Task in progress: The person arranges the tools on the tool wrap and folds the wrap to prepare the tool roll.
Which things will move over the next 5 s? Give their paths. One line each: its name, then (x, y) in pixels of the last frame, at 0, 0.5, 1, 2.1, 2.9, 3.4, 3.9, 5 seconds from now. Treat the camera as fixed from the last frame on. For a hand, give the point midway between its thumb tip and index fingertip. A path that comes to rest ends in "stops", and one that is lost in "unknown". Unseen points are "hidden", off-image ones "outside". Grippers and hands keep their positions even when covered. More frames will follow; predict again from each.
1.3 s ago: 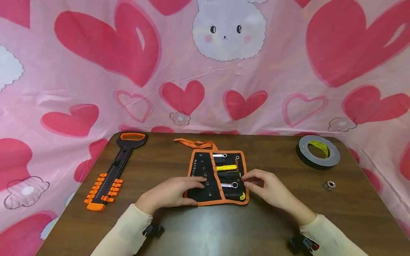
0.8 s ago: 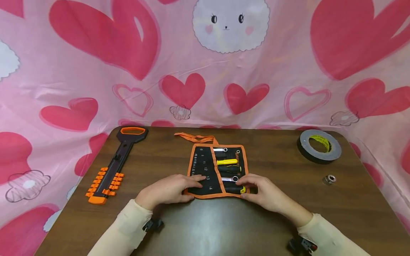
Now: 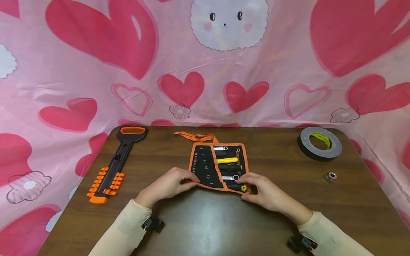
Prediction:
black tool wrap with orange trim: (219, 168) (220, 166) (219, 165) (219, 165) (220, 164) (219, 163) (219, 162) (218, 159)
left hand: (197, 188) (197, 180) (197, 177) (199, 184) (201, 178) (201, 173) (200, 171) (198, 168)
right hand: (238, 193) (239, 186) (240, 182) (241, 178) (241, 182) (241, 178) (240, 175) (240, 166)

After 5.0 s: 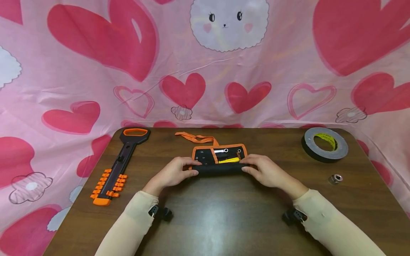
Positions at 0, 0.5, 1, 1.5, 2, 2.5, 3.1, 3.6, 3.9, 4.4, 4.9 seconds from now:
left hand: (200, 170) (198, 166) (198, 162) (198, 161) (199, 161) (199, 157) (199, 158) (200, 156) stops
right hand: (242, 168) (241, 162) (242, 159) (243, 159) (238, 163) (239, 163) (239, 159) (239, 156) (239, 155) (239, 152) (238, 152)

